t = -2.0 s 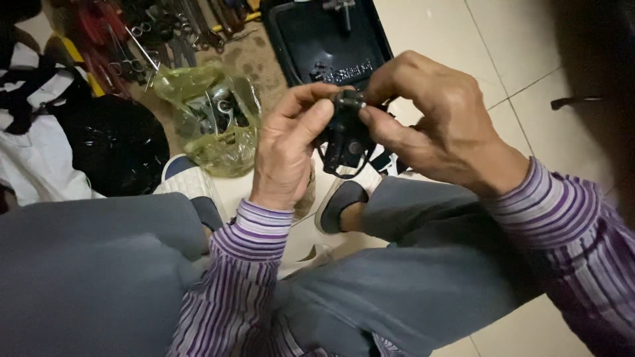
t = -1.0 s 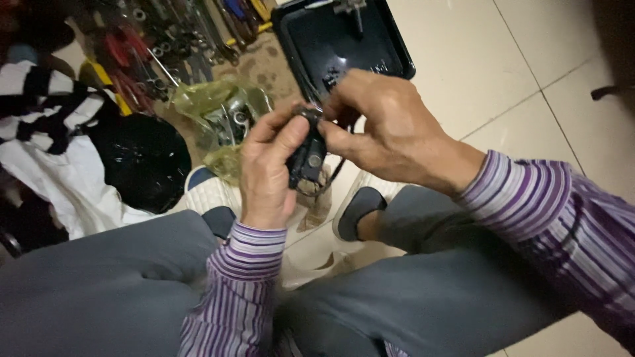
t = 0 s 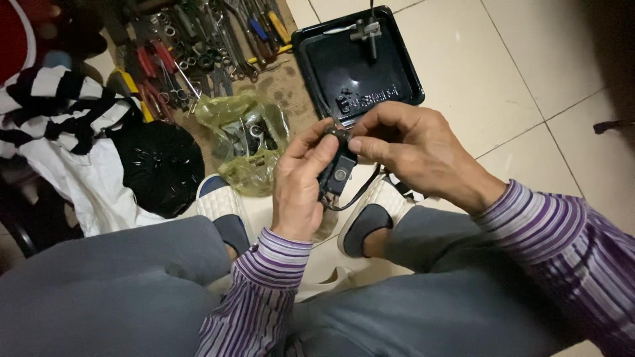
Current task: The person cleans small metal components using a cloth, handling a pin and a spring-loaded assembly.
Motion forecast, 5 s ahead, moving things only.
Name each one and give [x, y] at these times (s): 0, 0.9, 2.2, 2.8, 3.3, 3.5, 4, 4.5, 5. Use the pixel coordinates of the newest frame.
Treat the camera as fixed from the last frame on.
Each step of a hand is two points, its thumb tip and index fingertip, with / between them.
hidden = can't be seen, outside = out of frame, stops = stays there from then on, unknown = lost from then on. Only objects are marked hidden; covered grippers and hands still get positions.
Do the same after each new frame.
black metal assembly with cable: [338, 167] [327, 150] [371, 181] [386, 170] [395, 181] [399, 186] [394, 202] [395, 209] [398, 210]
beige cleaning cloth: [326, 224] [326, 224] [326, 224] [320, 197] [322, 201] [325, 200] [356, 187] [359, 197] [362, 205]
left hand: [332, 143]/[330, 122] [344, 148]/[322, 123] [350, 151]/[355, 143] [318, 199]/[302, 194] [313, 206]/[304, 203] [318, 202]/[314, 202] [353, 176]/[358, 165] [372, 191]/[374, 174] [374, 192]/[375, 188]
right hand: [352, 146]/[352, 142] [356, 140]/[349, 140] [372, 160]/[364, 154] [401, 154]/[394, 138] [408, 169]/[400, 151] [411, 176]/[403, 157] [401, 179]/[392, 169] [397, 190]/[390, 181] [399, 193]/[389, 181]

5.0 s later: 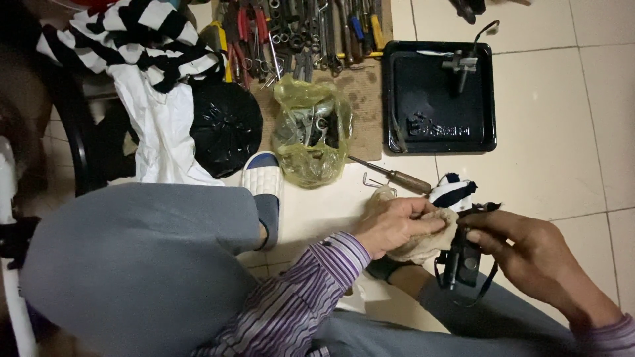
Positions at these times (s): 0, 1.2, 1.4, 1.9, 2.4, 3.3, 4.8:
black metal assembly with cable: [462, 254] [459, 251] [456, 249] [457, 247] [465, 237] [472, 244] [487, 247]
beige cleaning cloth: [425, 236] [423, 232] [421, 231] [424, 222] [405, 211] [427, 217] [435, 219]
left hand: [441, 227]/[442, 223] [435, 214]/[446, 215] [429, 210]/[442, 215] [442, 214]/[443, 216] [417, 201]/[411, 198] [439, 199]/[443, 200] [452, 201]/[457, 200]
right hand: [470, 237]/[460, 222] [469, 235]/[459, 216] [473, 232]/[461, 215] [466, 232]/[458, 214] [480, 221]/[474, 206] [485, 223]/[471, 210] [498, 224]/[482, 209]

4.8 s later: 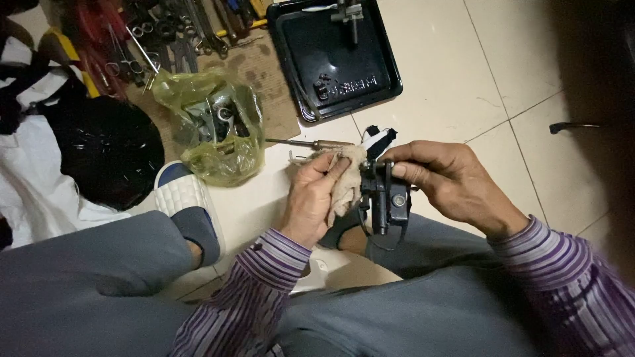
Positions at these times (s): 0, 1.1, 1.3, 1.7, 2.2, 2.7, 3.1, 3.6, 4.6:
black metal assembly with cable: [388, 195] [383, 199] [387, 201] [384, 173] [384, 171] [386, 172] [381, 171] [383, 169] [386, 170]
beige cleaning cloth: [343, 181] [349, 191] [352, 191] [342, 197] [351, 197] [351, 203] [349, 192] stops
left hand: [350, 160]/[357, 157] [369, 182]/[364, 168] [368, 179]/[365, 167] [354, 169]/[359, 178] [360, 169]/[368, 167] [367, 172]/[369, 180] [361, 170]/[364, 166] [358, 165]/[366, 162] [365, 177]/[371, 170]
right hand: [391, 170]/[375, 160] [387, 185]/[376, 169] [390, 185]/[379, 168] [397, 178]/[388, 169] [402, 174]/[388, 170] [399, 181]/[385, 173] [385, 189]/[383, 160] [385, 185]/[383, 151] [393, 185]/[389, 164]

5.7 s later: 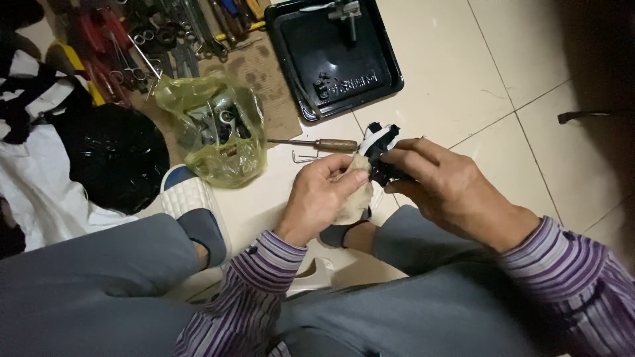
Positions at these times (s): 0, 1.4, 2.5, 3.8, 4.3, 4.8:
left hand: [365, 172]/[369, 167] [357, 168]/[365, 158] [365, 176]/[370, 170] [370, 171]/[371, 166] [348, 154]/[367, 153] [368, 168]/[373, 171]
right hand: [389, 185]/[385, 156] [395, 178]/[392, 161] [391, 190]/[396, 163] [394, 186]/[393, 163] [396, 184]/[396, 157] [392, 183]/[393, 163]

